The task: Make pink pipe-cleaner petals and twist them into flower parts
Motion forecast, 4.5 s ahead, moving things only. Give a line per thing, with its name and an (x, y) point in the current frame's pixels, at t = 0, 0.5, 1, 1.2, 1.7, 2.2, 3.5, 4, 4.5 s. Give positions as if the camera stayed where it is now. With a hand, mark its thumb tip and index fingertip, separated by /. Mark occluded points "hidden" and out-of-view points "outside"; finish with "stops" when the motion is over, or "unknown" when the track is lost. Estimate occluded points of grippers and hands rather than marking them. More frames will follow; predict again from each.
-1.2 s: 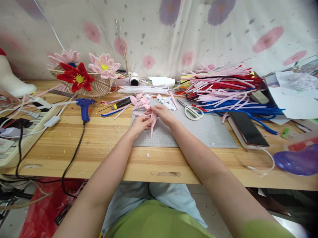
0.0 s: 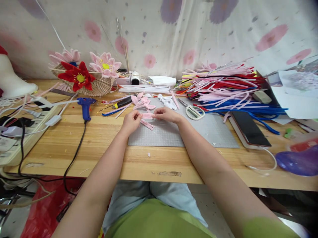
pink pipe-cleaner petal with stem: (148, 116) (147, 117) (145, 116) (141, 114) (143, 115) (141, 112) (137, 108) (144, 112) (137, 109)
short pink pipe-cleaner pieces: (147, 124) (147, 124) (147, 124) (147, 124) (147, 124) (147, 124) (142, 126) (114, 132) (114, 132)
left hand: (142, 115)/(140, 118) (143, 114)/(141, 117) (145, 112)/(142, 114) (146, 113)/(144, 115) (140, 109)/(140, 115) (145, 109)/(142, 110) (142, 112)/(142, 111) (146, 111)/(142, 112) (144, 107)/(144, 113)
right hand: (152, 117)/(155, 119) (150, 119)/(154, 121) (146, 118)/(151, 120) (144, 119)/(149, 121) (143, 120)/(148, 123) (143, 119)/(146, 121) (145, 117)/(149, 120) (146, 113)/(152, 117) (146, 111)/(146, 115)

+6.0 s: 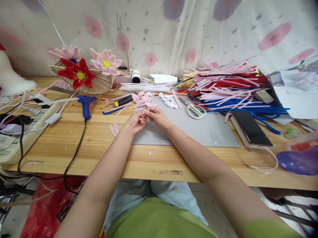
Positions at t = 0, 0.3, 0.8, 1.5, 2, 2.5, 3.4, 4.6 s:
pink pipe-cleaner petal with stem: (142, 109) (141, 106) (141, 111) (141, 113) (141, 111) (146, 118) (146, 118) (148, 116)

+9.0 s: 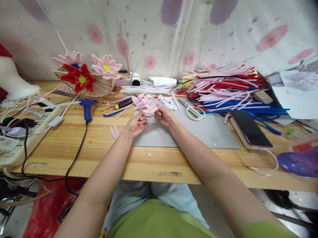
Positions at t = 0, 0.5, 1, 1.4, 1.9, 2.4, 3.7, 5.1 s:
pink pipe-cleaner petal with stem: (150, 111) (150, 108) (153, 111) (152, 110) (152, 110) (144, 105) (119, 106) (132, 109)
pink pipe-cleaner petal: (135, 100) (135, 100) (135, 100) (135, 100) (135, 100) (135, 100) (136, 100) (150, 111)
left hand: (143, 108)/(144, 115) (151, 114)/(149, 117) (157, 120)/(153, 122) (157, 119)/(155, 122) (156, 119)/(156, 121) (146, 113)/(145, 114) (124, 105)/(126, 110) (150, 117)/(145, 117)
right hand: (154, 102)/(159, 111) (155, 101)/(153, 110) (149, 107)/(146, 116) (147, 108)/(147, 118) (148, 107)/(145, 115) (163, 102)/(159, 108) (139, 99)/(137, 101) (147, 110)/(148, 111)

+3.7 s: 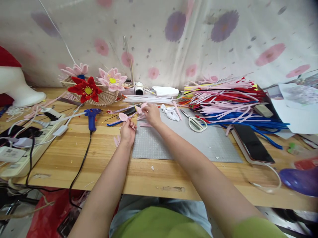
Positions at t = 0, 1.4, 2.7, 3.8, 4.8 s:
pink pipe-cleaner petal with stem: (123, 117) (137, 121) (135, 121) (138, 122) (141, 122)
pink pipe-cleaner petal: (140, 110) (154, 123) stops
left hand: (129, 116)/(130, 120) (154, 129)/(149, 129) stops
right hand: (143, 109)/(141, 111) (151, 122)/(152, 122) (153, 122)/(154, 121) (154, 123)/(155, 121) unknown

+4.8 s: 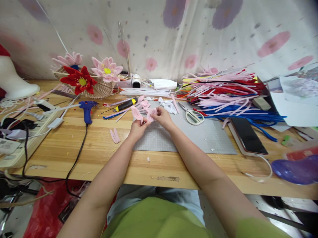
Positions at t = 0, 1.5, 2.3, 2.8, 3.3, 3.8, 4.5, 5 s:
pink pipe-cleaner petal with stem: (137, 114) (144, 114) (138, 111) (120, 109) (119, 109) (138, 113) (124, 110) (119, 107)
pink pipe-cleaner petal: (151, 115) (150, 115) (148, 111) (130, 106) (128, 105) (145, 110) (139, 108) (131, 104)
left hand: (152, 123)/(147, 122) (147, 117)/(154, 122) (146, 115)/(147, 120) (132, 111)/(133, 115) (131, 111)/(133, 115) (150, 119)/(149, 119) (138, 114)/(136, 117) (132, 110)/(131, 114)

